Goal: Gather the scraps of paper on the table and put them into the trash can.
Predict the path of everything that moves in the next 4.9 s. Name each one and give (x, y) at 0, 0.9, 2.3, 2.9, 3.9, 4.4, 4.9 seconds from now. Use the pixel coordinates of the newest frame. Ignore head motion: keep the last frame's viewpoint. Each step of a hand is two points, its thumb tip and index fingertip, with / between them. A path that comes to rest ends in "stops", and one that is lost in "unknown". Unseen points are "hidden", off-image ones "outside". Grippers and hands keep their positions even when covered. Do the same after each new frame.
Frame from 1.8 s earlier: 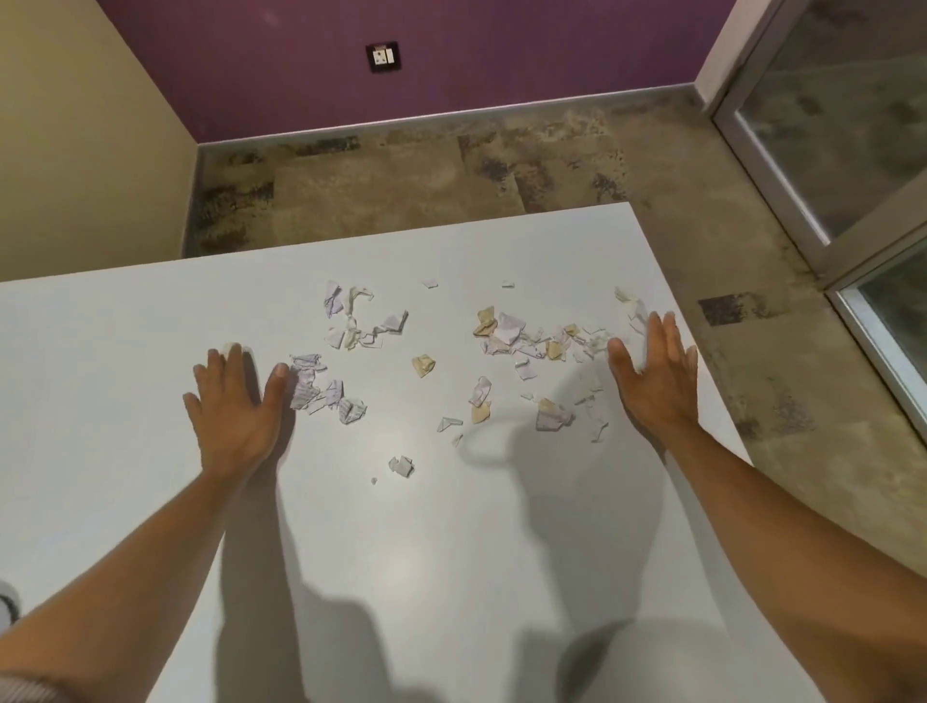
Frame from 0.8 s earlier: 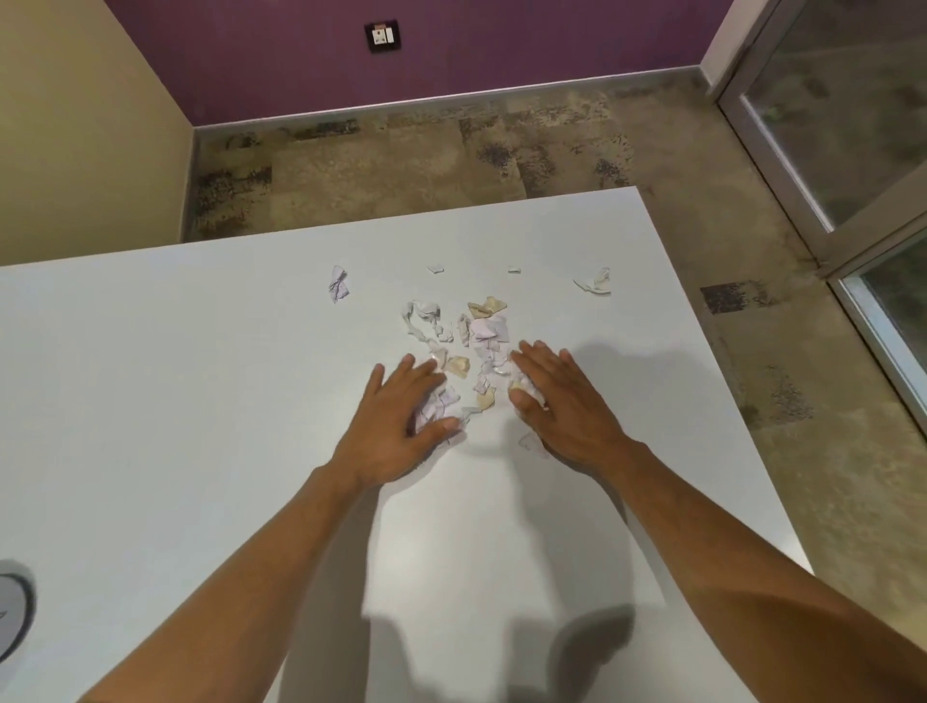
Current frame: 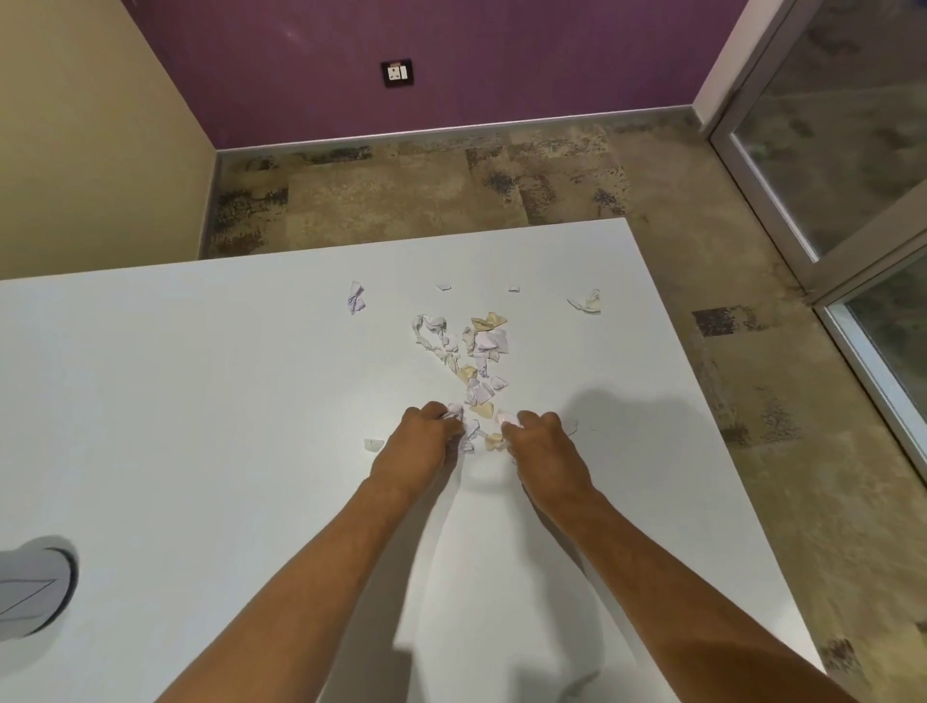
bunch of paper scraps: (456, 420) (326, 458) outside outside hidden hidden hidden
bunch of paper scraps: (505, 426) (443, 447) (32, 591) outside outside outside outside
left hand: (442, 448)/(456, 442) (325, 463)/(327, 454) outside outside outside/(34, 677) outside/(38, 677) outside/(35, 679)
right hand: (530, 473)/(514, 452) (448, 466)/(445, 452) (3, 604)/(16, 589) outside outside outside outside

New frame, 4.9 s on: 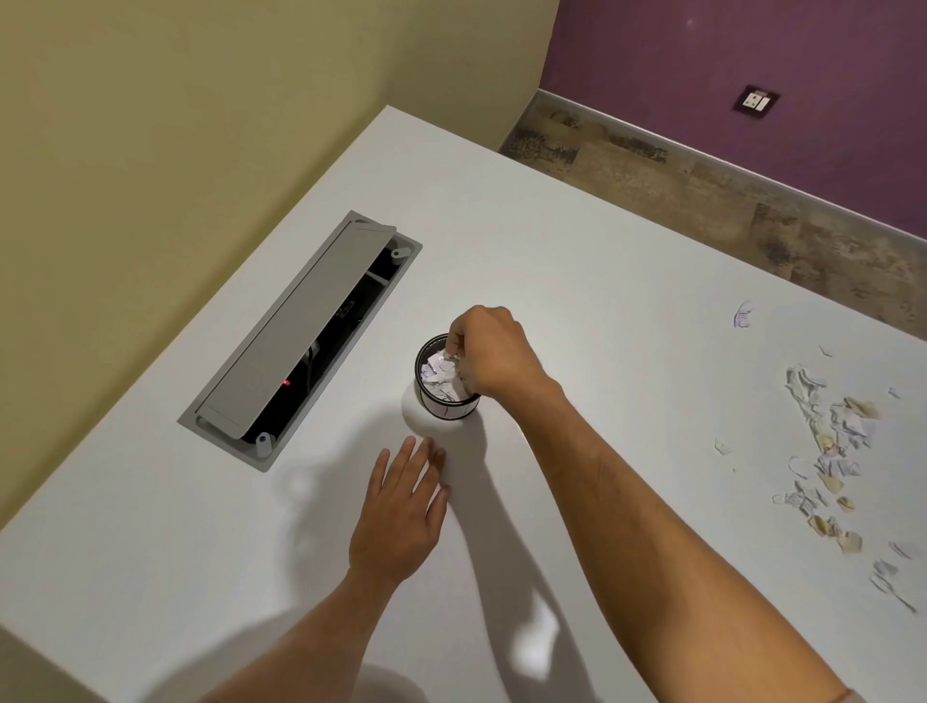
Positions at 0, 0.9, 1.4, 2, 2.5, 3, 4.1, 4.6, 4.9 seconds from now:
bunch of paper scraps: (805, 391) (805, 391) (805, 391) (805, 391) (805, 391) (805, 391) (817, 387) (838, 407) (821, 454)
bunch of paper scraps: (852, 423) (852, 423) (852, 423) (852, 423) (852, 423) (852, 423) (866, 425) (857, 423) (851, 473)
left hand: (439, 489)/(435, 452) (441, 492)/(438, 451) (442, 490)/(439, 458) (512, 521)/(501, 493) (780, 563)/(718, 493) (814, 524)/(787, 464) (823, 352)/(817, 333) (863, 413)/(844, 388) (850, 473)/(843, 430)
right hand: (479, 358)/(452, 354) (447, 376)/(443, 390) (534, 383)/(487, 360) (806, 626)/(795, 603) outside (876, 555)/(885, 534) outside (868, 428)/(867, 396) (855, 472)/(859, 431)

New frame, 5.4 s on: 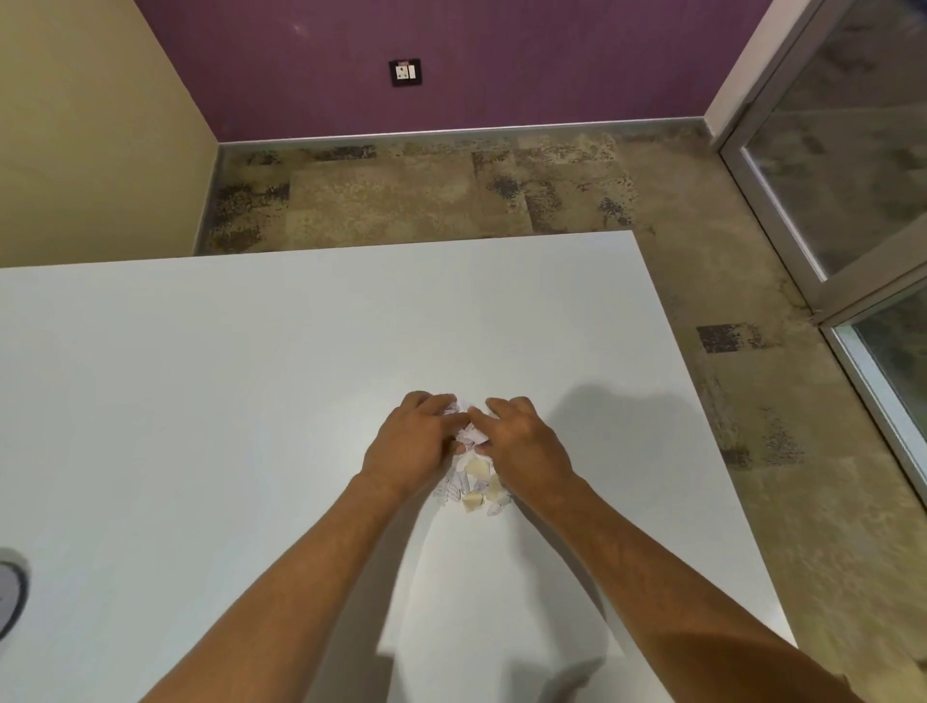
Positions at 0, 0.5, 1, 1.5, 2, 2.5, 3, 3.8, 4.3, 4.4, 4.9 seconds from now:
bunch of paper scraps: (458, 428) (451, 429) (377, 444) (78, 588) outside outside outside outside outside outside hidden
bunch of paper scraps: (477, 433) (479, 428) (486, 438) (332, 544) (126, 651) (119, 659) (92, 674) (65, 665) outside outside outside
left hand: (455, 434)/(474, 410) (437, 430)/(452, 430) (379, 452)/(385, 448) (97, 596)/(104, 606) outside outside outside outside outside outside outside
right hand: (484, 461)/(477, 424) (493, 427)/(489, 443) (482, 446)/(480, 438) (328, 561)/(319, 545) (109, 680)/(81, 668) (92, 685)/(76, 672) (68, 702)/(40, 696) (36, 700)/(20, 692) outside outside outside

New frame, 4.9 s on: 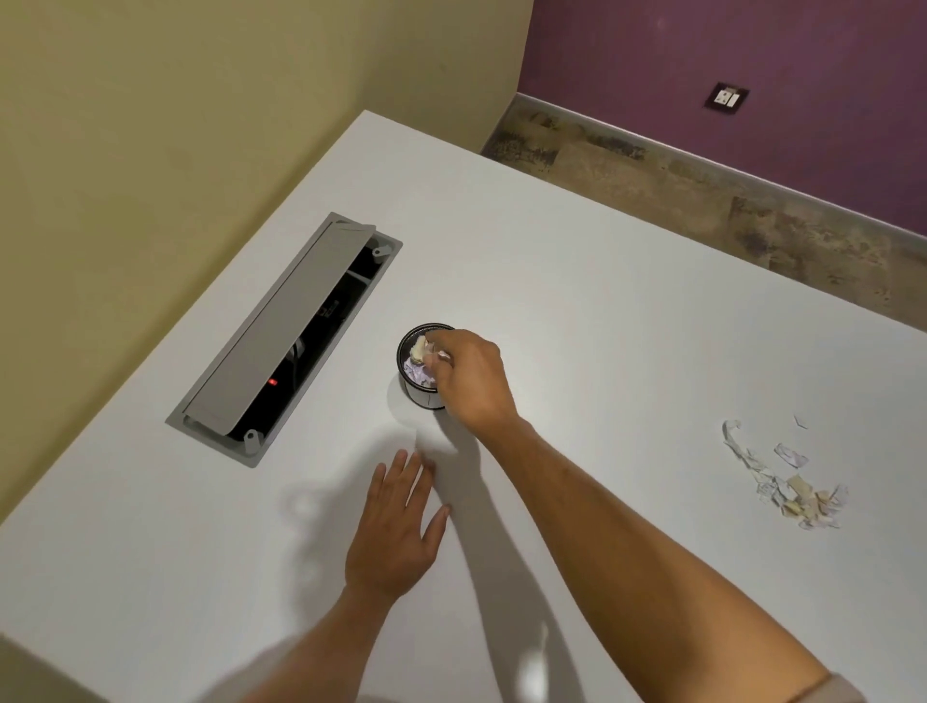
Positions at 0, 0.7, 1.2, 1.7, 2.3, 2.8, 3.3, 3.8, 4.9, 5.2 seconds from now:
bunch of paper scraps: (759, 465) (759, 465) (759, 465) (759, 465) (759, 465) (759, 465) (759, 465) (751, 466) (772, 528) (764, 528)
bunch of paper scraps: (811, 502) (811, 502) (811, 502) (811, 502) (811, 502) (811, 502) (811, 502) (819, 507) (817, 545) (793, 540)
left hand: (443, 509)/(428, 463) (444, 510)/(427, 463) (445, 510)/(427, 461) (446, 512)/(428, 462) (444, 510)/(427, 463) (447, 505)/(433, 477) (682, 539)/(653, 477) (792, 486)/(743, 416) (805, 573)/(813, 490) (772, 545)/(804, 494)
right hand: (440, 362)/(432, 364) (449, 365)/(436, 358) (438, 361)/(430, 359) (430, 368)/(415, 370) (449, 366)/(420, 364) (653, 474)/(632, 447) (822, 587)/(845, 565) (833, 534)/(885, 517) (821, 553)/(833, 501) (787, 551)/(816, 500)

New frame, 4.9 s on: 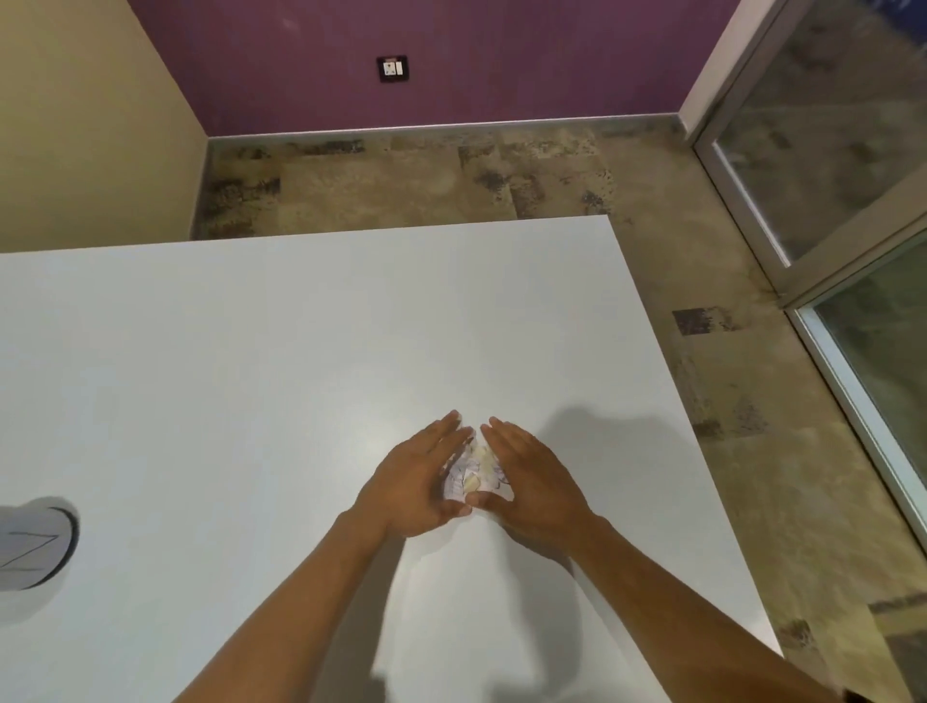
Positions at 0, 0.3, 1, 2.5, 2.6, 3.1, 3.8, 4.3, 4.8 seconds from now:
bunch of paper scraps: (462, 474) (467, 473) (461, 471) outside outside outside outside outside hidden
bunch of paper scraps: (488, 471) (482, 473) (478, 472) (133, 570) (131, 568) (120, 562) (87, 579) (7, 560) outside
left hand: (476, 509)/(465, 423) (461, 493)/(469, 427) (448, 470)/(461, 483) outside outside outside outside (29, 683)/(33, 640) (48, 680)/(35, 634)
right hand: (467, 489)/(485, 423) (461, 495)/(480, 427) (476, 467)/(473, 487) (108, 606)/(88, 594) (105, 603)/(87, 591) (90, 595)/(84, 576) (53, 612)/(47, 591) outside outside

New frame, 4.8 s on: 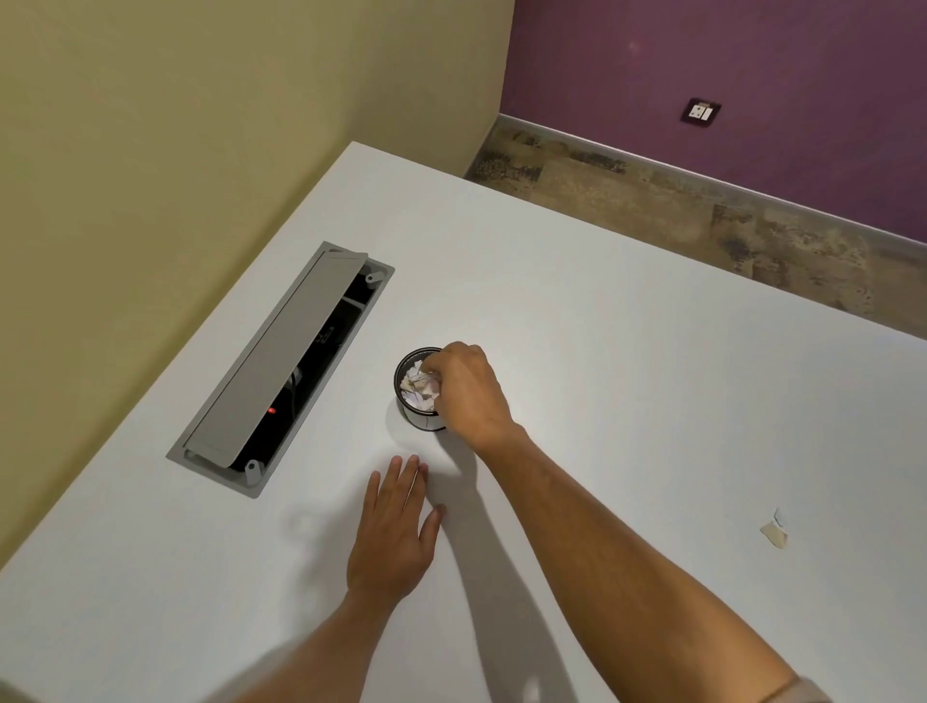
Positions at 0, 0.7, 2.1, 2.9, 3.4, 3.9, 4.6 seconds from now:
left hand: (436, 507)/(421, 467) (437, 507)/(420, 465) (440, 508)/(421, 477) (732, 606)/(693, 534) (776, 567)/(756, 510) (769, 559)/(780, 536) (740, 564)/(752, 582)
right hand: (451, 390)/(427, 374) (442, 387)/(431, 383) (603, 520)/(583, 506) (820, 610)/(834, 574) (793, 556)/(780, 516) (899, 591)/(841, 563) (898, 627)/(817, 598)

